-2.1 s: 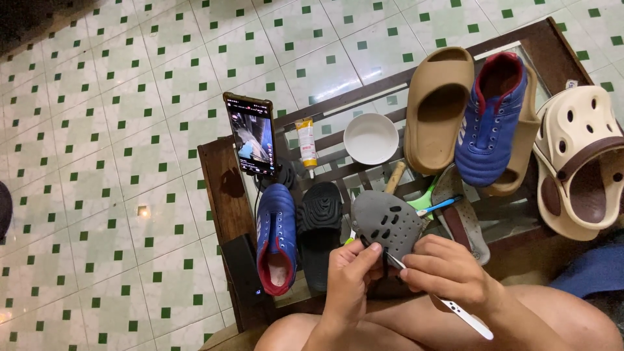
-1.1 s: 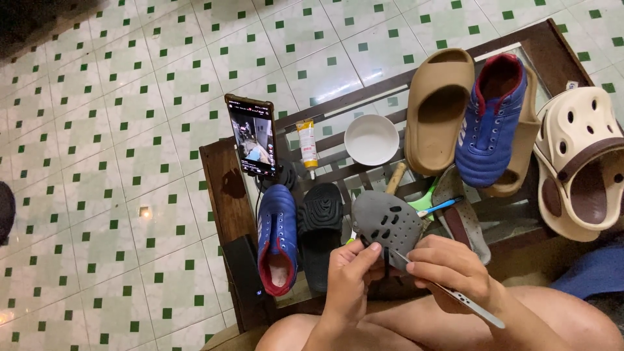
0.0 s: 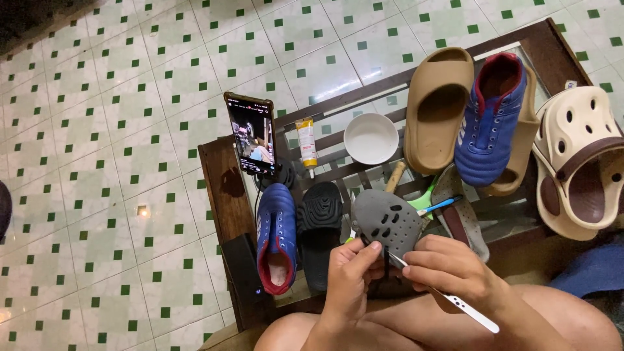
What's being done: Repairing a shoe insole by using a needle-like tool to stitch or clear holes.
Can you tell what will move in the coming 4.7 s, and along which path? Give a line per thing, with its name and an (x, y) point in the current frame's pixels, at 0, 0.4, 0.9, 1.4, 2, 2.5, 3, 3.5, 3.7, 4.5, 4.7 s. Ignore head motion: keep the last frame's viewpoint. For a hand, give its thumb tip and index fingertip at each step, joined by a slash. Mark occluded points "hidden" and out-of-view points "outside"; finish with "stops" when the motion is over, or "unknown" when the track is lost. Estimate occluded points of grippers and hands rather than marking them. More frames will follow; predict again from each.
slim metal blade tool: (444, 292) (441, 293) (449, 290) (445, 294) (444, 294) (443, 281) (446, 279) (447, 284) (448, 285) (453, 287) (454, 288)
left hand: (374, 246)/(383, 252) (376, 248)/(382, 255) (375, 248)/(380, 256) (374, 247)/(380, 253) (375, 249)/(383, 253) (378, 248)/(385, 254) (377, 249)/(387, 250) (378, 245)/(387, 247) (376, 245)/(384, 249) (382, 247)/(395, 242) (382, 248)/(396, 242)

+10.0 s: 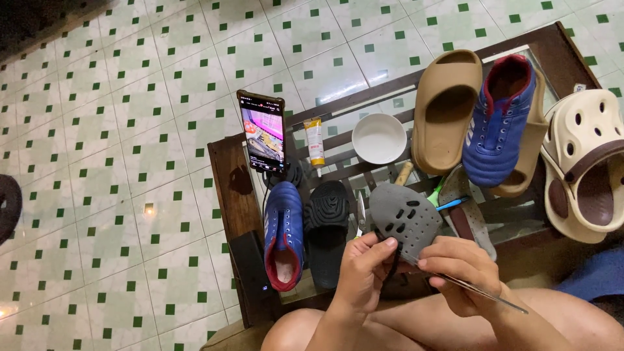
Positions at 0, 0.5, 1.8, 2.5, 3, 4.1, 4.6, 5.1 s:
slim metal blade tool: (464, 284) (463, 284) (458, 291) (458, 296) (455, 294) (467, 290) (458, 294) (456, 297)
left hand: (390, 242)/(404, 236) (389, 243)/(400, 241) (387, 243)/(402, 237) (387, 244)/(403, 238) (389, 248)/(403, 249) (385, 247)/(390, 253) (386, 247)/(398, 245) (388, 248)/(400, 248)

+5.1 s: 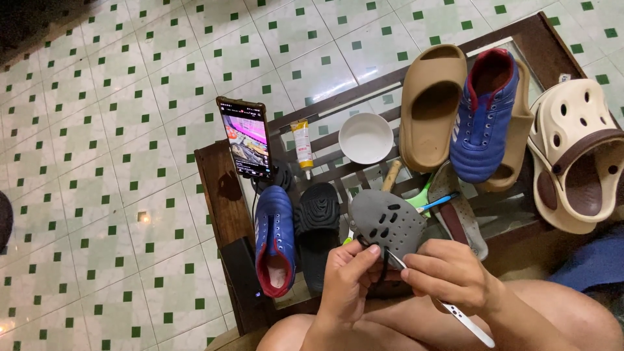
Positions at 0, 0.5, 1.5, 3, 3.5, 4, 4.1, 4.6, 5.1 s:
slim metal blade tool: (441, 298) (446, 295) (441, 286) (441, 288) (452, 293) stops

